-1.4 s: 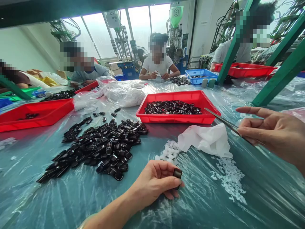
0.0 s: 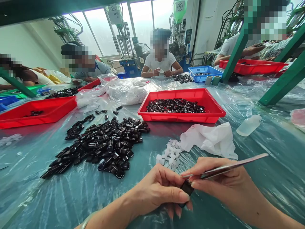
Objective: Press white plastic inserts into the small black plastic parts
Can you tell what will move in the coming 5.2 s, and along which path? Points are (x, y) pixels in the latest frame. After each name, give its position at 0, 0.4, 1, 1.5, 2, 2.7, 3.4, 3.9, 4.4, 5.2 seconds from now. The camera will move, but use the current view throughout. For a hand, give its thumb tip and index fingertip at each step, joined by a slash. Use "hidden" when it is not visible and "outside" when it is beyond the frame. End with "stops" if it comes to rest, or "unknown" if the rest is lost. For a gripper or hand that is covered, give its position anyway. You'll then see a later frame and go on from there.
small black plastic part: (186, 192) (185, 191) (181, 186) (184, 189) (187, 192) (188, 194) stops
metal tweezers: (228, 167) (245, 182) (222, 151) (216, 146) (203, 155) (201, 158) stops
white plastic insert: hidden hidden (189, 172) (186, 175) (188, 177) stops
left hand: (190, 197)/(194, 200) (189, 194)/(193, 201) (187, 192)/(192, 187) (187, 182)/(195, 188) (192, 185)/(196, 193) (192, 188)/(195, 196) (193, 186)/(197, 194) (192, 186)/(197, 194) (192, 188)/(200, 195) (192, 188)/(197, 194)
right hand: (194, 186)/(189, 177) (195, 185)/(192, 182) (197, 164)/(201, 159) (199, 151)/(198, 157) (191, 164)/(194, 167) (190, 165)/(196, 174) (189, 161)/(190, 169) (188, 165)/(189, 173) (187, 166)/(189, 175) (189, 164)/(190, 173)

